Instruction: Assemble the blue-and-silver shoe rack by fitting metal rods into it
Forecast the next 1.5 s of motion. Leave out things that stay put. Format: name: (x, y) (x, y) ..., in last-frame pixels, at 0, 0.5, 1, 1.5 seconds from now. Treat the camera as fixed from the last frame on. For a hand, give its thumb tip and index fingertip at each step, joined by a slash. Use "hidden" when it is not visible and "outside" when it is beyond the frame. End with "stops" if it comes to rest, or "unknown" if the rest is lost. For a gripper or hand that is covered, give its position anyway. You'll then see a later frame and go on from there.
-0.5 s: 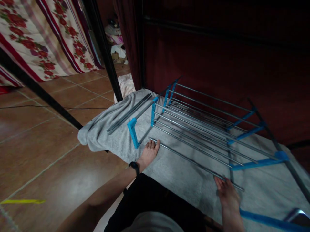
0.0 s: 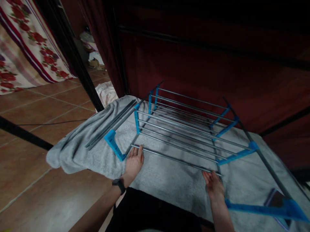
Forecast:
silver metal rod: (175, 160) (170, 158) (169, 156) (173, 158)

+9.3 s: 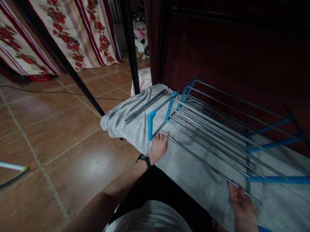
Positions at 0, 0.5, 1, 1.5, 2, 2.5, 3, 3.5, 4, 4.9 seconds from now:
silver metal rod: (203, 162) (203, 163) (205, 164) (205, 163) (209, 166) (209, 169) (209, 169) (209, 169) (208, 168) (200, 163)
left hand: (166, 143)/(168, 133) (166, 132)/(167, 133) (169, 135)/(168, 136) (168, 143)/(168, 136) (168, 147)/(173, 143) (170, 150)/(172, 149) (169, 150)/(173, 146) (168, 151)/(174, 148) (167, 151)/(174, 146) (161, 143)/(165, 140)

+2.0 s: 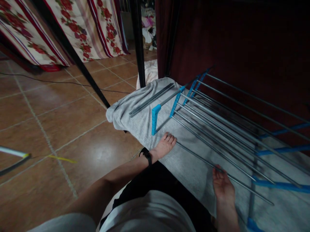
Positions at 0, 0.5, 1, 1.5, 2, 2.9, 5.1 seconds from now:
silver metal rod: (212, 165) (212, 168) (212, 168) (212, 168) (211, 167) (202, 162) (181, 160)
left hand: (171, 143)/(176, 139) (172, 146)/(175, 145) (172, 146)/(176, 142) (171, 147)/(177, 144) (170, 146)/(177, 142) (164, 138)/(168, 136) unknown
right hand: (223, 172)/(222, 171) (222, 172)/(222, 171) (222, 173)/(222, 171) (223, 173)/(223, 172) (223, 173)/(222, 172) (231, 181)/(231, 181) (244, 201)/(241, 200)

